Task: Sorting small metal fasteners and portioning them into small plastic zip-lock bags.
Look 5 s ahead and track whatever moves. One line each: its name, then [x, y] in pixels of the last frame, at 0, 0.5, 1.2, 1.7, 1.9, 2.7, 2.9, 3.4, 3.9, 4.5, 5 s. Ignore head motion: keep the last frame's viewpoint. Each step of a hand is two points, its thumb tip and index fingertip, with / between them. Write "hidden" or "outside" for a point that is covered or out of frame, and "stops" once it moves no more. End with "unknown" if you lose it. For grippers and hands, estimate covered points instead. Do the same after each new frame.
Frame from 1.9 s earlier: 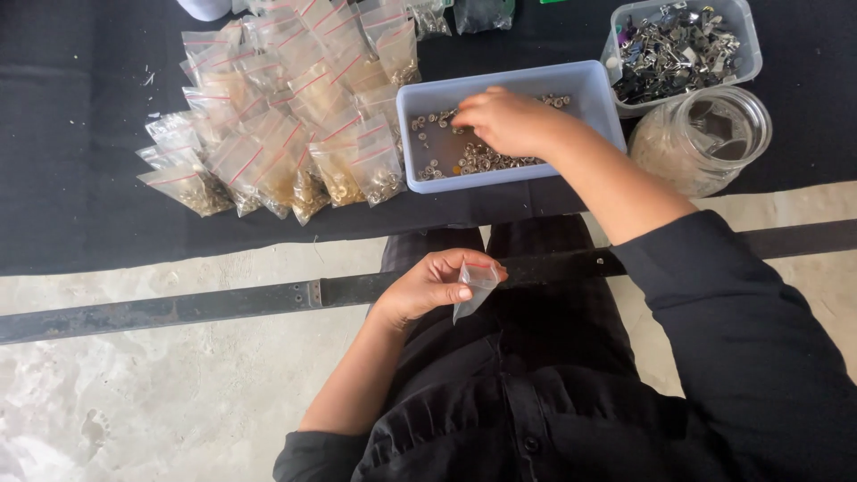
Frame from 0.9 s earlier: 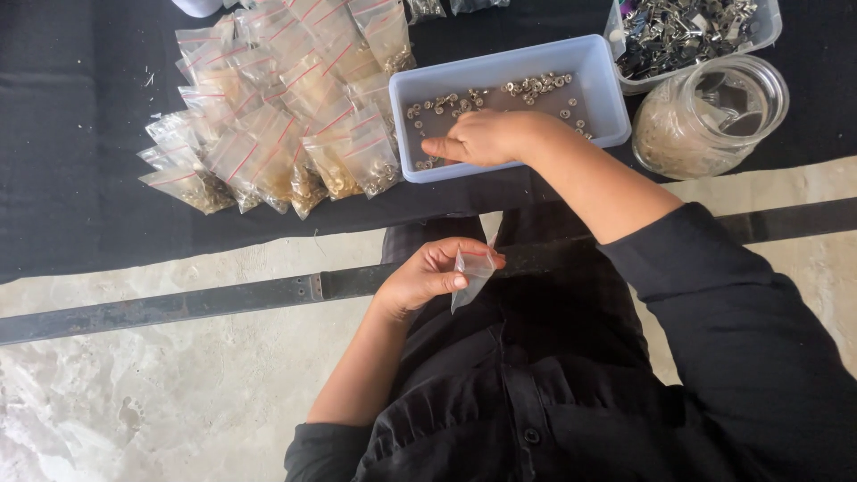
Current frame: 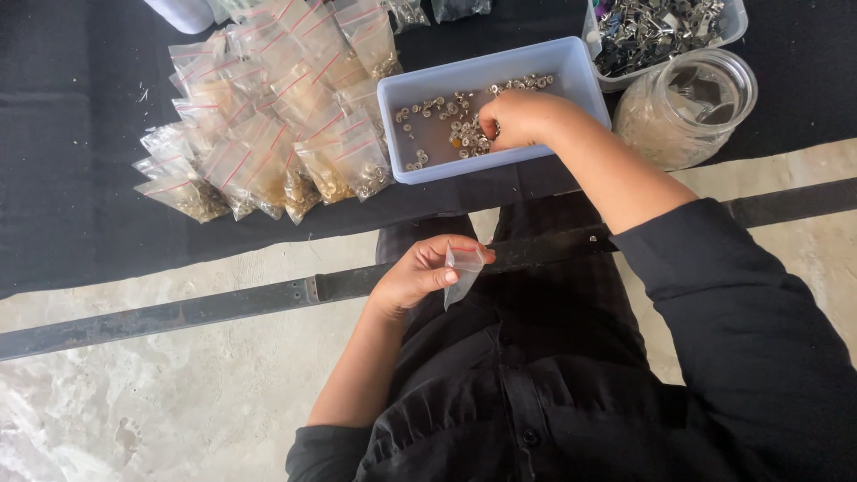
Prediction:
small clear zip-lock bag: [462, 274] [460, 275] [458, 277] [468, 280] [470, 276] [455, 106] stops
bunch of small silver fasteners: [487, 133] [488, 132] [508, 116] [512, 96] [515, 96] [513, 89] [502, 83] [481, 76] [478, 72] [478, 67] hidden
left hand: [456, 276]/[479, 249] [459, 278]/[479, 245] [458, 280]/[478, 244] [461, 287]/[483, 249] [465, 280]/[482, 241] [478, 126]/[452, 77] [478, 126]/[462, 84] [479, 120]/[463, 85] [476, 120]/[461, 84] [478, 120]/[462, 86] [476, 119]/[465, 91]
right hand: [497, 152]/[493, 143] [499, 157]/[496, 141] [509, 136]/[502, 130] [512, 81]/[507, 76] [512, 78]/[511, 75] [515, 88]/[509, 70] [509, 86]/[503, 68] [483, 92]/[466, 86] [480, 95]/[462, 93] [476, 89]/[459, 89] [486, 85]/[454, 95]

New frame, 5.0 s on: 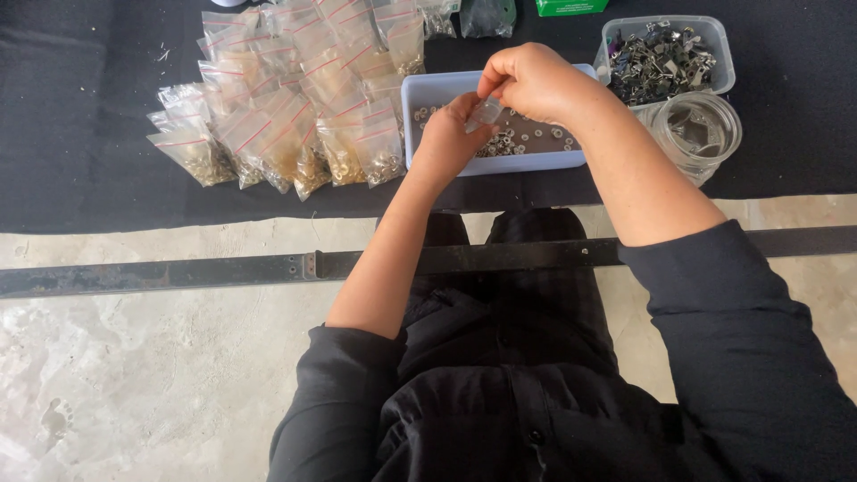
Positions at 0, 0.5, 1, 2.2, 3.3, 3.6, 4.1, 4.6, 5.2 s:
small clear zip-lock bag: [482, 114] [481, 113] [480, 113] [479, 113] [480, 112] [480, 113] [490, 112] [523, 122] [537, 175]
bunch of small silver fasteners: hidden hidden [521, 104] [528, 109] [505, 89] [503, 92] [510, 102] hidden hidden
left hand: [495, 128]/[488, 101] [495, 127]/[484, 98] [492, 126]/[481, 97] [491, 127]/[479, 98] [491, 126]/[484, 98] [491, 125]/[484, 99] [496, 126]/[490, 95] [520, 152]/[514, 108] [535, 215]/[547, 198]
right hand: [513, 95]/[482, 100] [512, 97]/[462, 86] [528, 113]/[511, 101] [527, 114]/[516, 107] [501, 98]/[484, 96] [500, 98]/[482, 100] [530, 108]/[492, 100] [525, 109]/[526, 111] [541, 159]/[535, 147]

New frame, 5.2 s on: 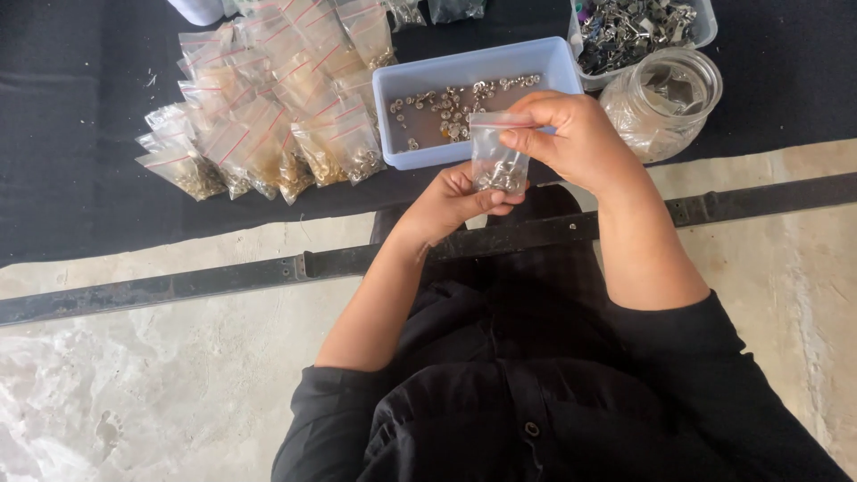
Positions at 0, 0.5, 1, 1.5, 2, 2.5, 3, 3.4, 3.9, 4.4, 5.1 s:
small clear zip-lock bag: [499, 155] [496, 171] [480, 194] [418, 26] [379, 46] [387, 50] stops
small clear zip-lock bag: hidden hidden hidden hidden hidden hidden hidden hidden [648, 100] [679, 71] [500, 223]
left hand: [503, 196]/[517, 178] [498, 211]/[501, 204] [481, 212]/[483, 219] [462, 226]/[471, 213] [462, 224]/[472, 210] [462, 221]/[469, 208] [467, 227]/[473, 213] [466, 230]/[472, 215] [466, 231]/[472, 214] [469, 231]/[474, 215] [480, 192]/[506, 198]
right hand: [500, 138]/[494, 128] [500, 153]/[496, 152] [479, 181]/[472, 178] [444, 12]/[435, 15] [397, 40]/[385, 39] [462, 66]/[446, 56] [663, 98]/[654, 108] [658, 95]/[654, 120] [646, 113]/[649, 85] [704, 73]/[708, 43] [509, 266]/[500, 264]

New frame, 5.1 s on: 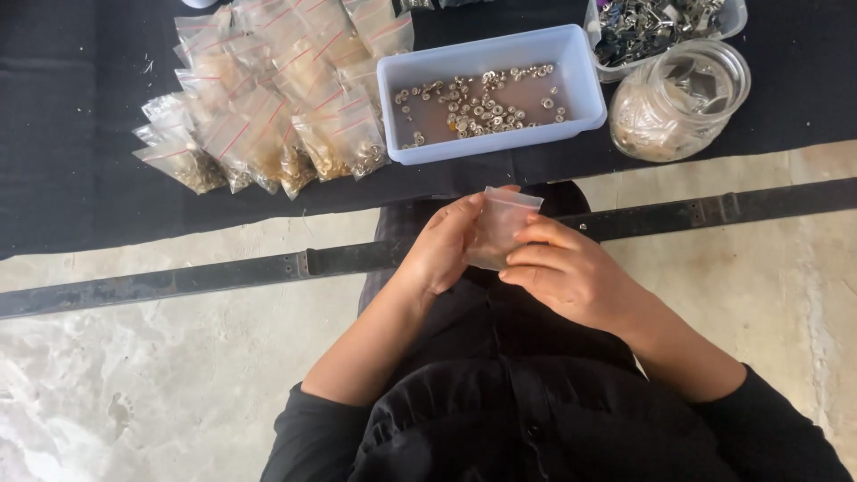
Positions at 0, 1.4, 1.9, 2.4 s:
small clear zip-lock bag: [502, 226] hidden [497, 258] [459, 244]
left hand: [482, 193]/[509, 199] [520, 243]/[521, 223] [509, 277]/[517, 239] [466, 248]/[488, 219]
right hand: [511, 272]/[501, 270] [520, 256]/[510, 234] [529, 269]/[501, 275] [484, 167]/[474, 159]

